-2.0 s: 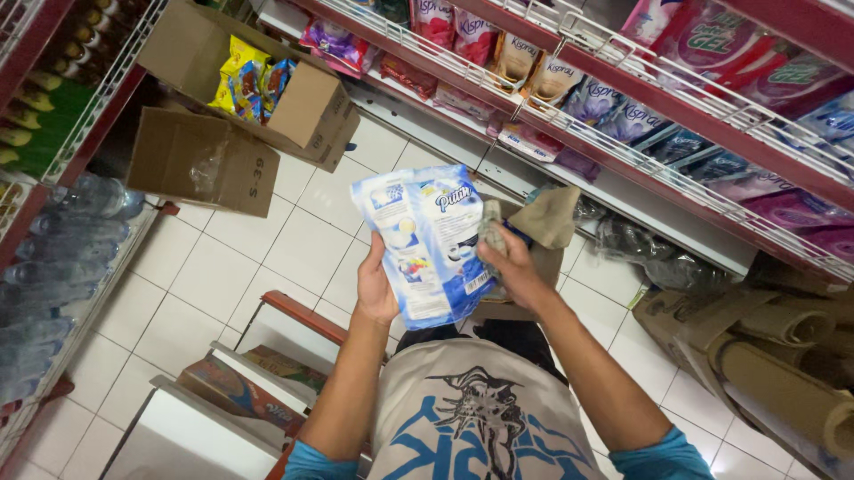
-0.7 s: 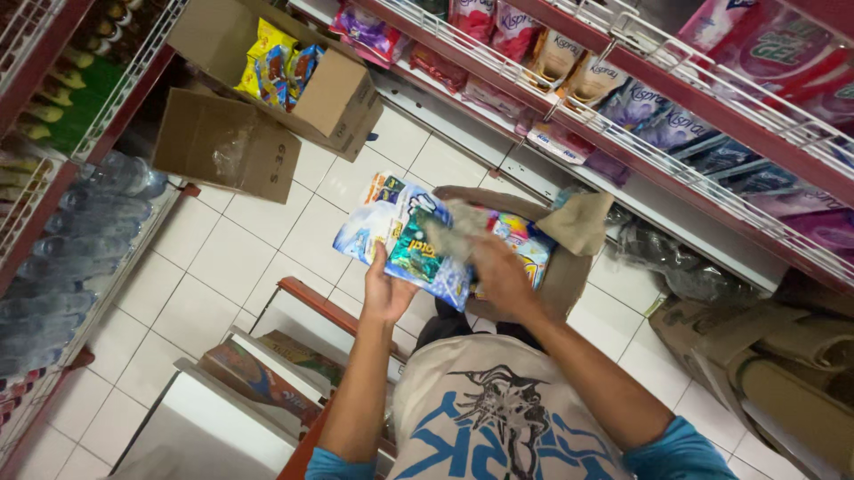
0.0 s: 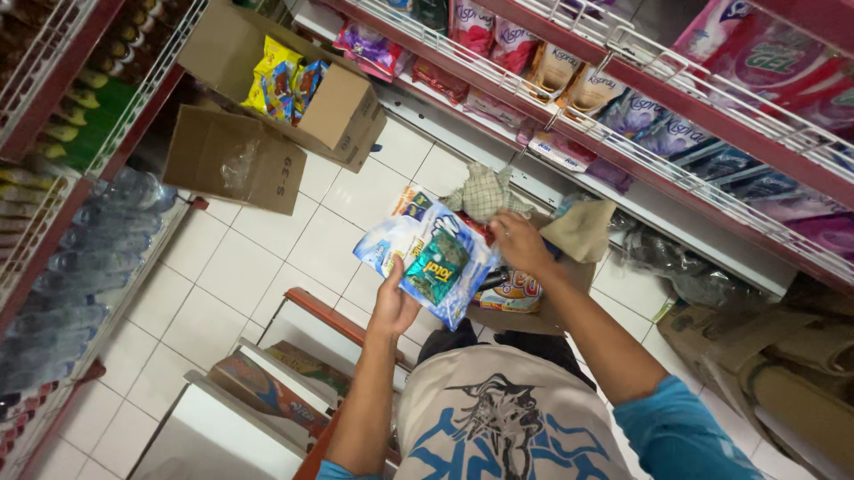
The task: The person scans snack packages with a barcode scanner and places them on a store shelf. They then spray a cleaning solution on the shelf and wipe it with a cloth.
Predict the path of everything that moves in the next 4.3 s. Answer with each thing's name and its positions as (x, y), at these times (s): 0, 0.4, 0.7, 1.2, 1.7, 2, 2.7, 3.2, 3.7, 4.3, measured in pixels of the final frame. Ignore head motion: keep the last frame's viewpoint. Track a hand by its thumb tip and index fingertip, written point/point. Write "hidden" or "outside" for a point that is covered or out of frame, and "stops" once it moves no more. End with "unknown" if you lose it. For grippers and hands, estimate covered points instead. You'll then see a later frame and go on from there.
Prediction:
blue and white detergent bag with green sachet: (430, 256) (520, 238) (613, 222) (833, 203) outside outside outside outside outside hidden
small black handheld scanner: hidden hidden (479, 283) (479, 283) (479, 283) (479, 283) hidden hidden hidden (504, 281)
left hand: (396, 256)/(424, 247) (491, 233)/(493, 218) (566, 203)/(568, 194) (800, 138)/(802, 111) outside outside outside outside outside (529, 292)/(525, 274)
right hand: (488, 228)/(487, 218) (569, 229)/(562, 221) (657, 264)/(667, 239) (809, 282)/outside outside outside outside outside outside (570, 273)/(571, 256)

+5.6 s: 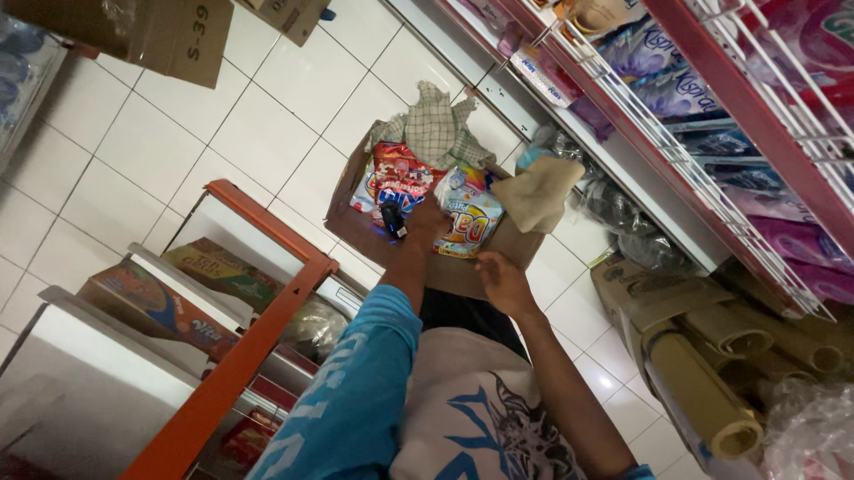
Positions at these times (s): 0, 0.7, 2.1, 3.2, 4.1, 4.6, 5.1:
checkered rag: (434, 127) (434, 127) (434, 127) (479, 159) (512, 216) (530, 242) (521, 248)
red So Klin detergent bag: (403, 179) (403, 179) (449, 200) (394, 215) (441, 266) (440, 210) (421, 203)
left hand: (448, 217)/(431, 202) (443, 220)/(435, 206) (417, 219)/(402, 212) (384, 242)/(388, 229) (426, 243)/(452, 225) (415, 233)/(440, 200) (384, 207)/(426, 199)
right hand: (481, 270)/(481, 257) (483, 272)/(480, 264) (493, 250)/(485, 254) (460, 182)/(462, 161) (467, 224)/(478, 185) (491, 255)/(515, 216) (485, 268)/(501, 226)

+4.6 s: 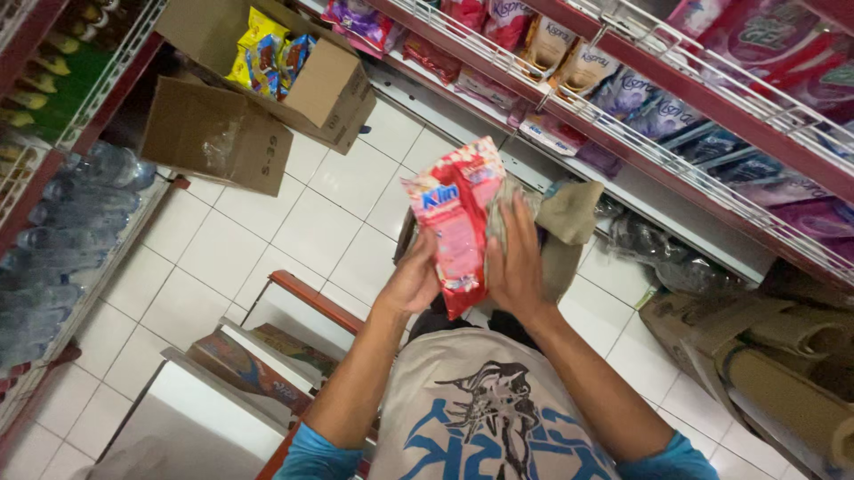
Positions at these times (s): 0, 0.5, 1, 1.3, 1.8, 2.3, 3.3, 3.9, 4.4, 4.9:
checkered rag: (510, 211) (509, 222) (470, 250) (487, 218) (460, 231) (503, 166) (483, 193) stops
red So Klin detergent bag: (456, 224) (440, 222) (444, 209) (437, 237) (408, 231) (401, 258) (480, 250) (477, 239) (447, 257) (447, 257)
tan cleaning cloth: (570, 211) (570, 211) (570, 211) (570, 211) (570, 211) (570, 211) (570, 211) (570, 211) (577, 211) (603, 238)
blue spray bottle: (560, 175) (560, 175) (560, 175) (560, 175) (560, 175) (560, 175) (560, 175) (560, 175) (575, 210) (592, 248)
left hand: (428, 234)/(447, 208) (402, 221)/(437, 211) (432, 233)/(451, 219) (408, 233)/(447, 219) (368, 232)/(404, 213) (360, 254)/(392, 240) (444, 261)/(437, 236) (480, 264)/(483, 252) (591, 242)/(581, 209) (599, 234)/(607, 217)
right hand: (493, 239)/(504, 202) (492, 252)/(497, 215) (468, 281)/(453, 246) (483, 240)/(477, 202) (461, 270)/(447, 241) (490, 210)/(501, 171) (509, 254)/(505, 260) (512, 256)/(512, 256) (587, 268)/(587, 259) (615, 265)/(654, 231)

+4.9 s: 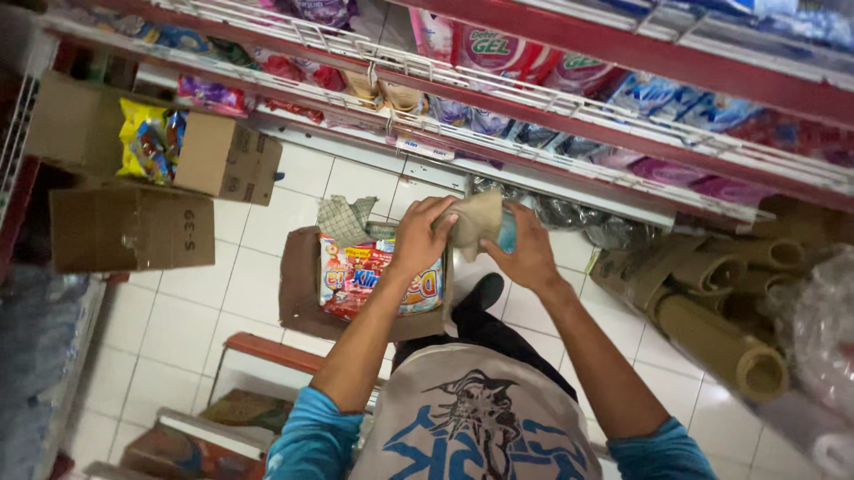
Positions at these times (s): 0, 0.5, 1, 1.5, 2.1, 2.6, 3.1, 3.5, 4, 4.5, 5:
tan cleaning cloth: (475, 220) (427, 216) (504, 248) (803, 300) outside outside hidden hidden hidden hidden hidden
blue spray bottle: (504, 231) (516, 238) (462, 251) (541, 239) (676, 143) (671, 99) (717, 76) (696, 35) (683, 32) (724, 34) outside
left hand: (451, 218)/(454, 201) (405, 213)/(397, 197) (494, 265)/(464, 205) (594, 232)/(572, 135) outside outside outside unknown
right hand: (484, 243)/(506, 202) (505, 258)/(532, 211) (468, 306)/(481, 266) (648, 246)/(659, 215) outside outside outside unknown

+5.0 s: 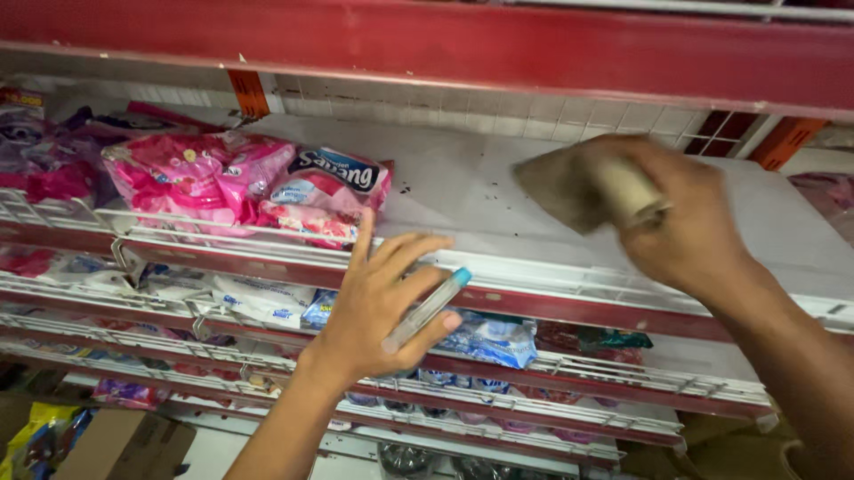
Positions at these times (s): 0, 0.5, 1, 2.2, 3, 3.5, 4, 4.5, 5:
tan cleaning cloth: (587, 187) (495, 217) (454, 163) (525, 179) (560, 223) (474, 211) (500, 219) (553, 221) (586, 190)
blue spray bottle: (427, 317) (442, 309) (458, 291) (442, 313) (478, 323) (544, 326) (530, 321) (596, 326) (638, 329)
left hand: (461, 320)/(449, 281) (471, 323)/(469, 280) (488, 299)/(479, 264) (471, 326)/(470, 286) (506, 334)/(500, 296) (580, 339)/(565, 311) (563, 330)/(546, 307) (621, 328)/(602, 292) (676, 338)/(659, 304)
right hand: (600, 202)/(571, 168) (532, 252)/(456, 243) (453, 171)/(423, 153) (549, 210)/(508, 190) (586, 222)/(539, 196) (513, 224)/(472, 208) (551, 236)/(513, 223) (594, 253)/(544, 241) (607, 216)/(571, 196)

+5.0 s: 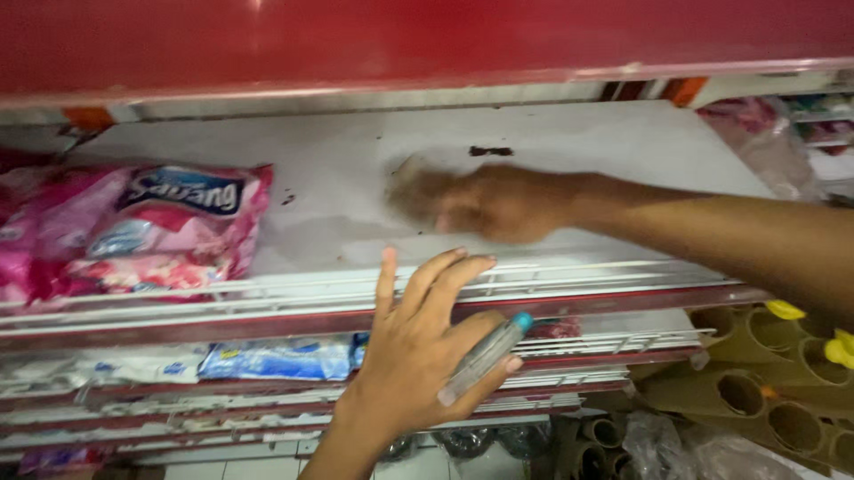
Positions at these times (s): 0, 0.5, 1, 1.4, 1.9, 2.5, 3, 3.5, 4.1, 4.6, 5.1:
tan cleaning cloth: (420, 193) (559, 150) (529, 224) (530, 169) (507, 184) (414, 259) (530, 172) (544, 223) (523, 162) (716, 152) (570, 207)
blue spray bottle: (483, 363) (573, 357) (568, 359) (485, 399) (417, 476) (441, 441) (511, 381) (610, 344) (682, 340) (729, 349) (725, 347)
left hand: (521, 368)/(504, 324) (606, 365)/(583, 326) (607, 364)/(584, 327) (527, 369)/(514, 327) (451, 311)/(415, 350) (488, 392)/(475, 346) (563, 386)/(520, 330) (660, 351)/(616, 293) (733, 342)/(689, 286) (782, 357)/(721, 302) (777, 363)/(729, 303)
right hand: (446, 223)/(411, 201) (572, 183)/(532, 149) (573, 256)/(523, 253) (548, 187)/(522, 172) (505, 179)/(479, 157) (435, 307)/(372, 281) (573, 193)/(536, 178) (596, 247)/(564, 254) (548, 199)/(538, 193) (734, 181)/(697, 160) (623, 234)/(576, 230)

